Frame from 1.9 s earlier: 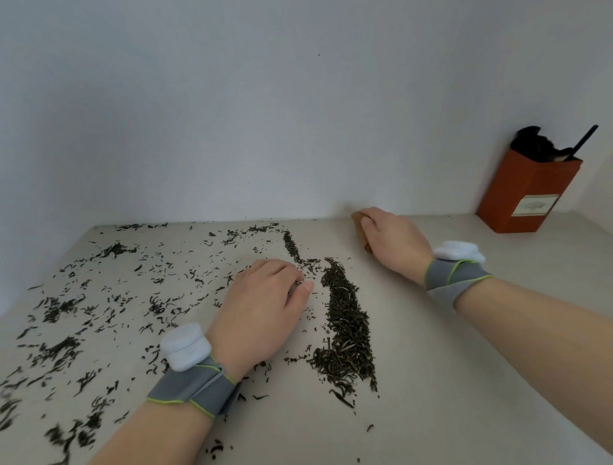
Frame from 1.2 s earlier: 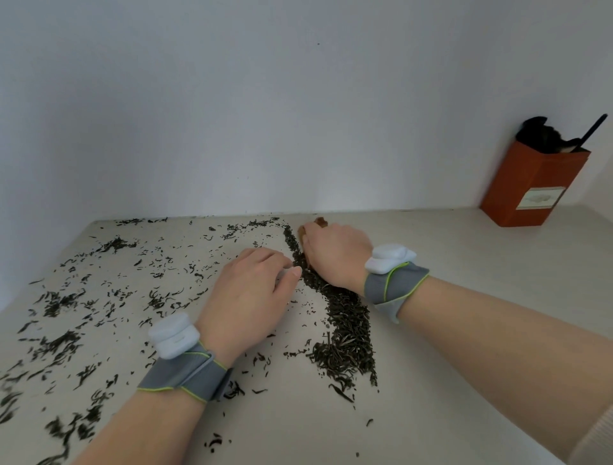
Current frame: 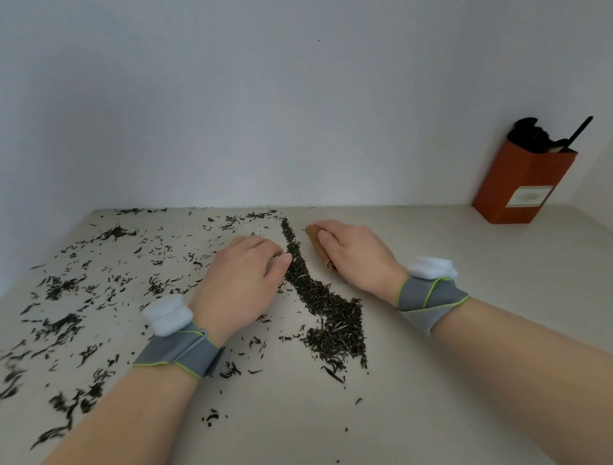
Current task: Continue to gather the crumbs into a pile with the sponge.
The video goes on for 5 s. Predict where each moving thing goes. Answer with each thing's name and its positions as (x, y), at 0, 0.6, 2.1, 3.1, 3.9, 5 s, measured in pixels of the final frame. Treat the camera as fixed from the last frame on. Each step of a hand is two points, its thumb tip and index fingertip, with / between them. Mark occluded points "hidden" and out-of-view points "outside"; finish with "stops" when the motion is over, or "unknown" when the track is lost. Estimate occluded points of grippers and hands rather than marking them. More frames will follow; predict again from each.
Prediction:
brown sponge: (316, 242) (339, 261) (314, 279) (286, 332) (299, 273) (297, 293)
pile of dark tea leaf crumbs: (330, 314) (330, 316) (296, 331) (267, 336) (270, 311) (257, 327)
left hand: (285, 252)/(280, 252) (284, 252)/(279, 252) (284, 251)/(280, 252) (242, 286)/(239, 280) (253, 273)/(252, 263) (253, 262)/(249, 253)
right hand: (322, 228)/(312, 228) (344, 259)/(341, 255) (323, 269)/(312, 259) (298, 338)/(292, 325) (311, 287)/(311, 284) (308, 302)/(310, 302)

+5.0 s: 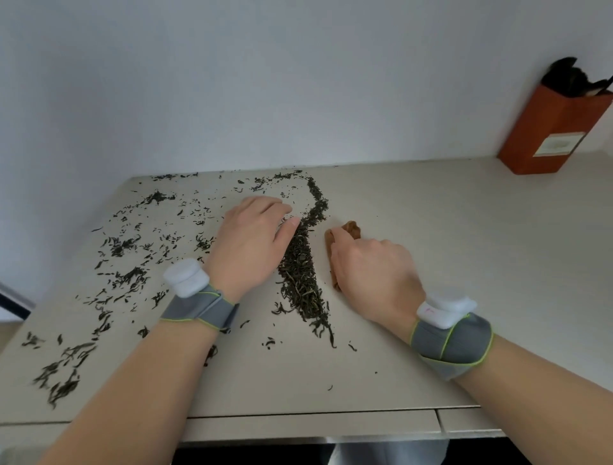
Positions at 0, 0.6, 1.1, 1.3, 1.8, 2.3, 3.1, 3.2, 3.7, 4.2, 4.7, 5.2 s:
brown sponge: (332, 244) (394, 306) (347, 317) (300, 298) (400, 263) (317, 260) (394, 231) (370, 231) (285, 235) (352, 208) (283, 217) (351, 190)
pile of dark tea leaf crumbs: (300, 273) (295, 278) (295, 269) (291, 265) (294, 262) (292, 264) (278, 270) (278, 270) (272, 275) stops
left hand: (291, 218)/(284, 211) (262, 245)/(259, 237) (248, 278)/(247, 265) (243, 273)/(242, 263) (260, 229)/(259, 226) (259, 223)/(260, 222) (264, 225)/(266, 220) (263, 225)/(264, 219) (259, 222)/(260, 216) stops
right hand: (342, 251)/(344, 251) (408, 286)/(395, 287) (340, 353)/(336, 340) (308, 335)/(304, 326) (411, 246)/(408, 252) (323, 273)/(327, 270) (403, 219)/(406, 226) (377, 222)/(381, 225) (290, 231)/(294, 229) (356, 198)/(363, 202) (288, 212)/(291, 208) (356, 177)/(363, 182)

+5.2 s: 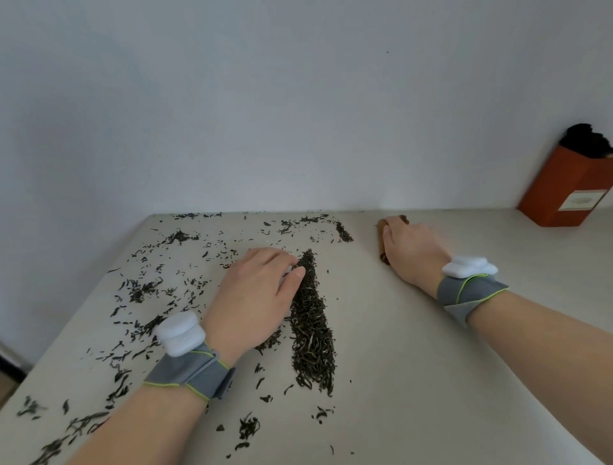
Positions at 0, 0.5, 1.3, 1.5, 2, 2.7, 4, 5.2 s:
brown sponge: (382, 236) (308, 245) (319, 221) (292, 220) (329, 217) (243, 228) (206, 236) (189, 264)
pile of dark tea leaf crumbs: (311, 328) (312, 328) (309, 331) (309, 331) (309, 331) (309, 331) (309, 331) (176, 296)
left hand: (299, 268)/(295, 258) (297, 266)/(294, 259) (295, 265)/(292, 257) (292, 262)/(290, 256) (285, 252)/(284, 248) (128, 262)/(139, 256) (136, 264)/(151, 262) (135, 264)/(148, 257)
right hand: (389, 224)/(394, 229) (314, 242)/(316, 240) (323, 217)/(331, 217) (297, 216)/(302, 217) (332, 205)/(326, 204) (245, 218)/(251, 217) (205, 221)/(208, 224) (198, 258)/(206, 258)

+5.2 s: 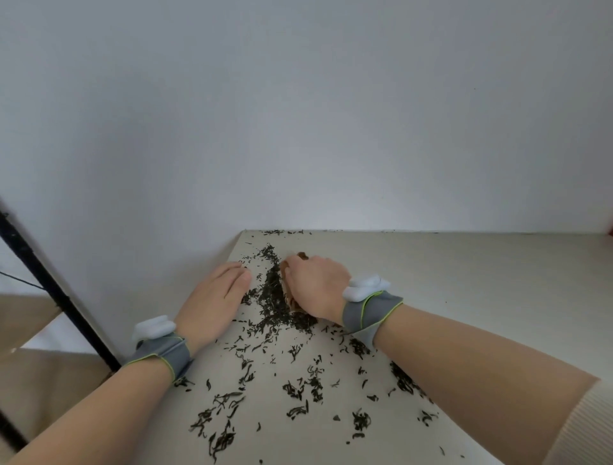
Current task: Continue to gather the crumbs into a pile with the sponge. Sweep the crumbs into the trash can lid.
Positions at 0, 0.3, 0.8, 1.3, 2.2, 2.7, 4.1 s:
brown sponge: (285, 275) (396, 270) (346, 291) (272, 301) (317, 344) (287, 377) (68, 378)
beige plastic trash can lid: hidden hidden hidden outside outside outside (118, 424)
pile of dark tea leaf crumbs: (276, 302) (400, 343) (356, 352) (257, 327) (267, 358) (226, 340) (226, 340)
left hand: (246, 272)/(249, 267) (248, 272)/(248, 268) (245, 271)/(246, 268) (242, 268)/(247, 268) (198, 338)/(215, 327) (127, 355)/(157, 341) outside/(109, 463)
right hand: (294, 270)/(298, 270) (400, 252)/(394, 254) (353, 294)/(354, 293) (285, 290)/(286, 290) (335, 363)/(327, 351) (297, 334)/(300, 340) (75, 354)/(87, 357)

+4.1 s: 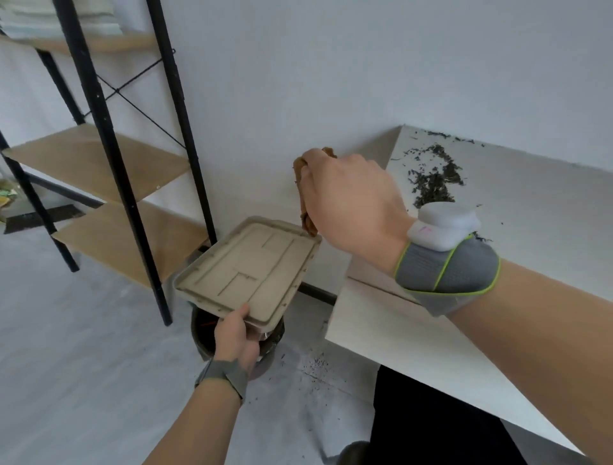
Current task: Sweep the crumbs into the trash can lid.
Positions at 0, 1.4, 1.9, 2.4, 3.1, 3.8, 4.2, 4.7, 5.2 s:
brown sponge: (303, 192) (417, 142) (487, 172) (373, 161) (410, 123) (487, 194) (462, 209) (373, 206) (537, 291)
beige plastic trash can lid: (249, 271) (306, 179) (303, 179) (300, 184) (301, 190) (293, 191) (281, 212) (277, 213) (275, 216)
pile of dark tea leaf crumbs: (433, 184) (417, 240) (420, 236) (415, 243) (446, 235) (446, 235) (431, 235) (335, 233) (325, 238)
left hand: (249, 305)/(242, 297) (314, 219)/(305, 213) (315, 222)/(309, 220) (313, 229)/(308, 224) (312, 231)/(304, 226) (302, 242)/(300, 237) (287, 266)/(279, 248) (289, 268)/(283, 251) (292, 271)/(283, 251)
right hand: (317, 171)/(321, 179) (425, 142)/(415, 145) (499, 161)/(497, 169) (384, 161)/(384, 164) (411, 129)/(407, 134) (500, 165)/(492, 185) (471, 222)/(471, 221) (395, 187)/(396, 189) (533, 300)/(552, 297)

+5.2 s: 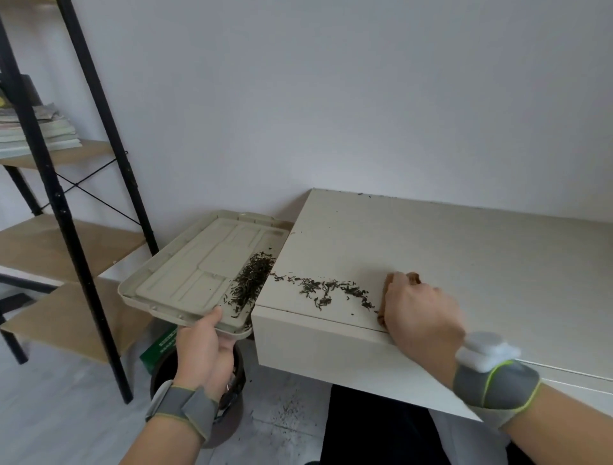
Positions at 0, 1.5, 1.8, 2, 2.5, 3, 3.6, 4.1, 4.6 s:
brown sponge: (388, 292) (277, 239) (384, 211) (381, 208) (279, 219) (296, 251) (192, 275) (153, 354) (171, 376)
beige plastic trash can lid: (209, 268) (215, 263) (223, 253) (231, 241) (232, 236) (229, 249) (176, 277) (147, 355) (171, 378)
pile of dark tea leaf crumbs: (249, 280) (254, 275) (260, 265) (265, 255) (265, 251) (263, 260) (210, 303) (182, 378) (205, 405)
left hand: (223, 309)/(216, 295) (229, 298)/(225, 288) (238, 288)/(238, 284) (245, 275)/(245, 273) (245, 269)/(242, 263) (240, 284)/(241, 280) (185, 313)/(182, 302) (150, 387)/(149, 378) (180, 420)/(182, 420)
right hand: (386, 299)/(397, 295) (280, 223)/(280, 226) (391, 196)/(394, 201) (388, 202)/(397, 198) (281, 205)/(285, 210) (301, 256)/(302, 249) (190, 252)/(198, 256) (155, 327)/(155, 313) (175, 345)/(173, 330)

